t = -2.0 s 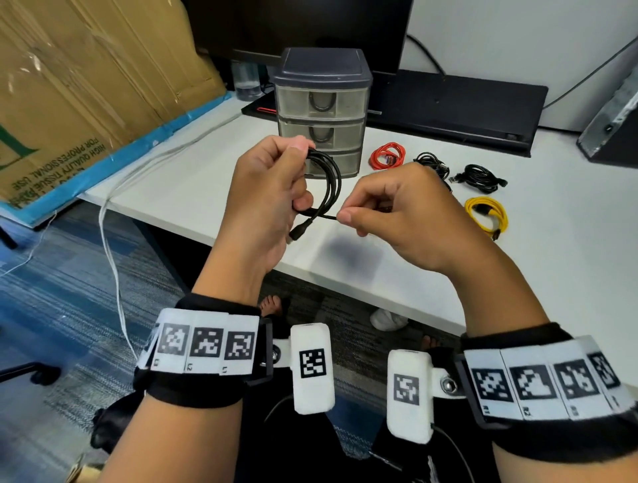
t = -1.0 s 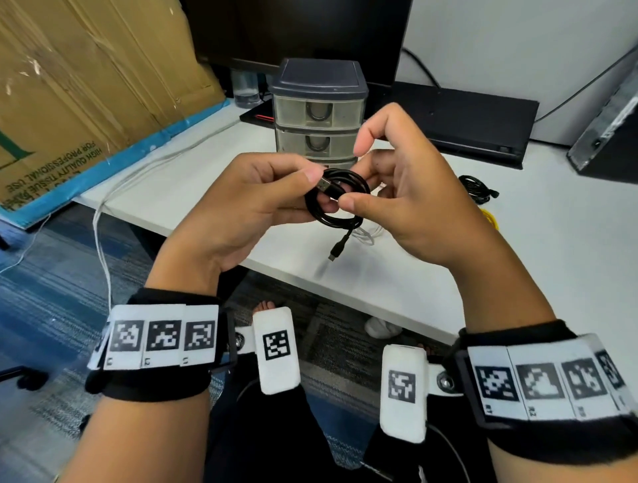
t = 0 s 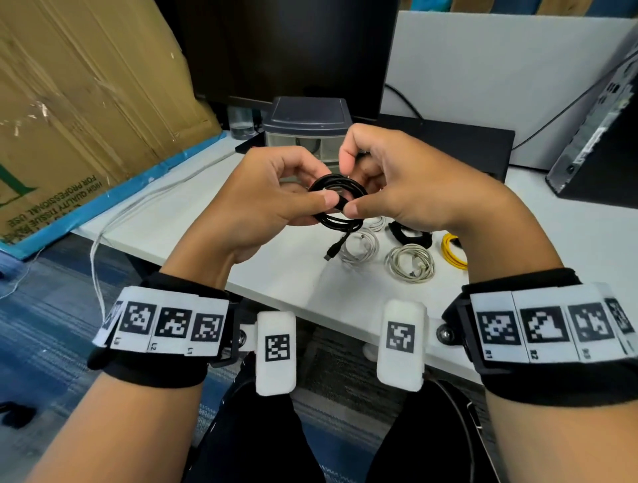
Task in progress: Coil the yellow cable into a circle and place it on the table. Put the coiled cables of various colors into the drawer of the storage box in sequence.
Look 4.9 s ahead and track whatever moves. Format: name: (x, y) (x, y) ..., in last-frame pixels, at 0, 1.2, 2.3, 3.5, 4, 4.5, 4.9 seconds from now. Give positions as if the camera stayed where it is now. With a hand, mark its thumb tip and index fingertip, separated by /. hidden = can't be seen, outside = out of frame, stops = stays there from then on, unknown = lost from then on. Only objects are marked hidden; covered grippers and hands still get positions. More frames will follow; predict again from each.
coiled black USB cable: (338, 202) (407, 204) (466, 300) stops
translucent plastic drawer: (304, 145) (304, 145) (304, 145) (315, 150) (309, 168) (305, 179) (305, 179)
left hand: (332, 201)/(331, 188) (388, 197)/(380, 179) (427, 237)/(428, 248) (301, 169)/(301, 161) (299, 141)/(286, 168) (276, 133)/(289, 114) (269, 135)/(289, 114)
right hand: (345, 213)/(344, 179) (399, 205)/(413, 202) (449, 247)/(467, 245) (327, 120)/(321, 111) (334, 118)/(325, 115) (345, 128)/(338, 111) (369, 252)/(378, 238)

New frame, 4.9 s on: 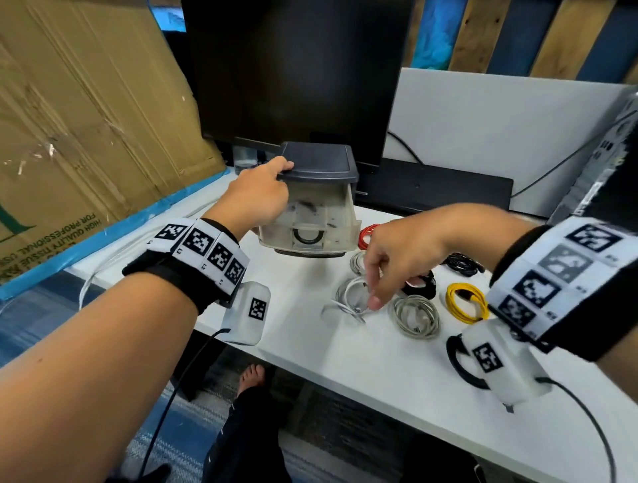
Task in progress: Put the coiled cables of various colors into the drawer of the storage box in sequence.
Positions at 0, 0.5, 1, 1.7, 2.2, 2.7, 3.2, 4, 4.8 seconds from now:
coiled white cable: (353, 298) (354, 289) (362, 292) (366, 172) (313, 176) (314, 208) (315, 215) (318, 198) (330, 196)
left hand: (274, 183)/(295, 162) (306, 160)/(311, 167) (320, 185)/(325, 194) (364, 170)/(369, 181) (310, 175)/(317, 184) (305, 209)/(310, 192) (304, 218)/(307, 212) (277, 179)/(291, 158) (279, 178)/(293, 157)
right hand: (374, 310)/(383, 293) (357, 304)/(345, 268) (367, 285)/(364, 284) (358, 177)/(358, 172) (321, 174)/(324, 169) (315, 202)/(323, 187) (323, 223)/(323, 224) (331, 181)/(322, 184) (361, 166)/(367, 177)

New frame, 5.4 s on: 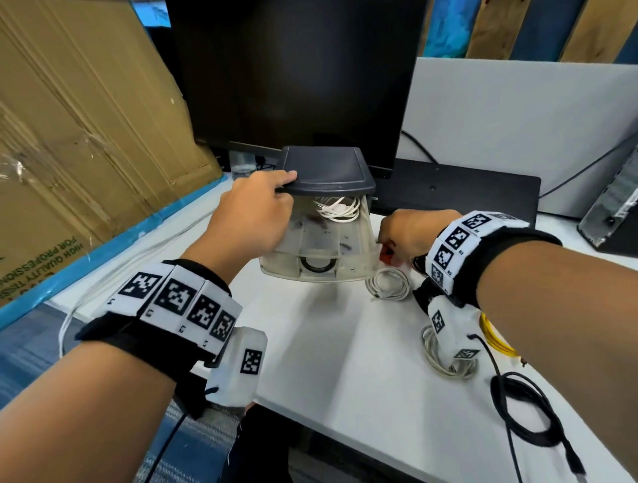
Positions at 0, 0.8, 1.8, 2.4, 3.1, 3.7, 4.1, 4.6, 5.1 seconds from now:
translucent plastic drawer: (319, 255) (319, 255) (319, 255) (319, 255) (319, 255) (314, 244) (317, 208) (325, 212) (325, 212)
translucent plastic drawer: hidden hidden hidden hidden hidden hidden (329, 239) (329, 239) (344, 242)
coiled red cable: (387, 255) (299, 234) (304, 215) (304, 215) (304, 215) (304, 215) hidden hidden hidden
coiled white cable: (388, 284) (388, 284) (379, 283) (402, 182) (325, 235) (333, 222) hidden hidden hidden
left hand: (275, 194)/(295, 168) (272, 191)/(295, 166) (276, 189)/(292, 166) (279, 189)/(292, 166) (280, 187)/(295, 166) (284, 167)/(290, 189) (277, 175)/(294, 168) (318, 200)/(318, 203) (322, 260)/(310, 279)
right hand: (394, 262)/(391, 248) (319, 245)/(320, 245) (395, 296)/(398, 287) (401, 184)/(423, 195) (348, 244)/(352, 249) (331, 249)/(324, 192) (332, 209)/(329, 177) (336, 207)/(330, 174) (339, 204)/(332, 171)

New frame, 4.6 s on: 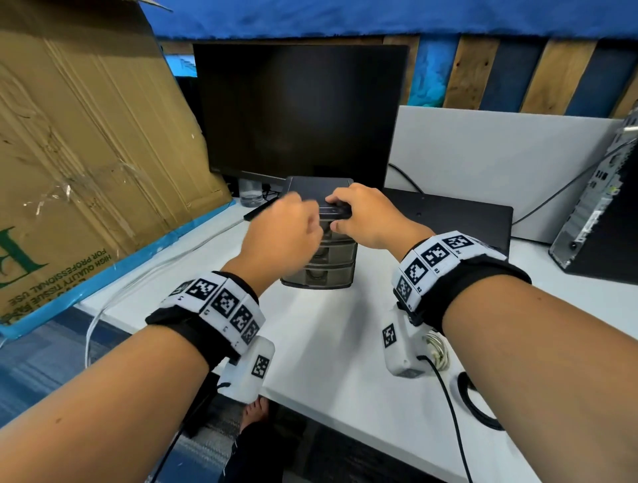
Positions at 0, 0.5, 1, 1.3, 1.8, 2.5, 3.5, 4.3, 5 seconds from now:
translucent plastic drawer: (332, 253) (335, 255) (325, 280) (315, 293) stops
thin black coiled cable: (408, 277) (408, 277) (408, 277) (408, 277) (408, 277) (403, 270) (313, 257) (330, 253) (330, 253)
thick black coiled cable: (411, 309) (411, 309) (411, 309) (411, 309) (411, 309) (411, 309) (411, 309) (411, 309) (406, 291)
left hand: (315, 221)/(315, 223) (317, 270)/(306, 285) (323, 276)/(298, 283) (317, 247)/(302, 252) (283, 244)/(287, 196) stops
right hand: (330, 227)/(326, 200) (332, 225)/(327, 197) (332, 225)/(327, 198) (330, 225)/(325, 197) (391, 204)/(388, 207) (402, 265)/(415, 269) (332, 262)/(336, 264) (410, 282)/(411, 283) (414, 299)/(418, 294)

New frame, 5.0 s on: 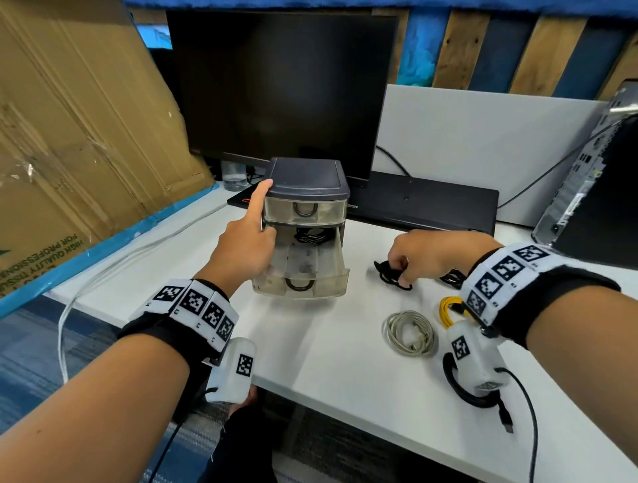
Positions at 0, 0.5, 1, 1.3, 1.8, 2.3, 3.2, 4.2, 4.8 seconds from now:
translucent plastic drawer: (301, 276) (301, 276) (301, 276) (301, 276) (301, 276) (301, 276) (301, 276) (297, 244) (301, 236)
thick black coiled cable: (393, 274) (308, 241) (287, 250) (291, 248) (291, 248) (291, 248) (291, 248) hidden hidden
coiled beige cable: (410, 333) (410, 333) (410, 333) (410, 333) (397, 324) (323, 254) (306, 263) hidden hidden
left hand: (266, 227)/(271, 175) (266, 223)/(271, 175) (266, 226)/(270, 176) (264, 227)/(271, 176) (264, 227)/(269, 176) (264, 227)/(268, 177) (265, 227)/(270, 176) (263, 213)/(271, 180) (263, 213)/(270, 181)
right hand: (401, 282)/(405, 277) (322, 251)/(327, 247) (298, 259)/(293, 256) (378, 226)/(374, 236) (401, 317)/(396, 306) (331, 252)/(331, 249) (304, 249)/(304, 245) (308, 239)/(311, 192) (314, 225)/(311, 177)

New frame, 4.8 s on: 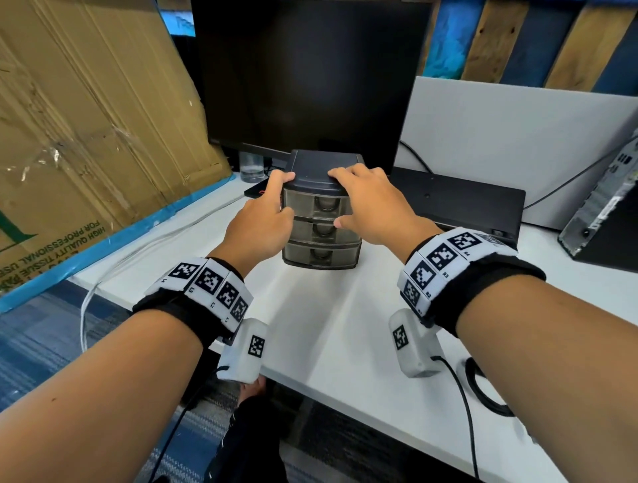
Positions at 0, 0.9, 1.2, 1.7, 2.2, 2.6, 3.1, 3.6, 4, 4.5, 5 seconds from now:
translucent plastic drawer: (320, 256) (337, 261) (325, 281) (323, 295) stops
small black bundled cable: hidden hidden hidden hidden hidden hidden (459, 278) (416, 228) (325, 268) (318, 254) (333, 255)
left hand: (284, 206)/(292, 173) (309, 280)/(307, 285) (316, 256)/(308, 273) (307, 252)/(300, 262) (282, 275)/(286, 262) (289, 228)/(290, 167) (289, 237)/(294, 171) (293, 248)/(296, 170) (283, 257)/(293, 169) (283, 256)/(293, 168) (293, 256)/(294, 169)
right hand: (335, 220)/(334, 170) (345, 212)/(335, 170) (345, 212)/(335, 170) (345, 210)/(335, 169) (343, 211)/(334, 169) (362, 189)/(365, 159) (462, 296)/(485, 280) (407, 233)/(432, 235) (334, 274)/(349, 265) (346, 265)/(342, 272) (415, 248)/(422, 262)

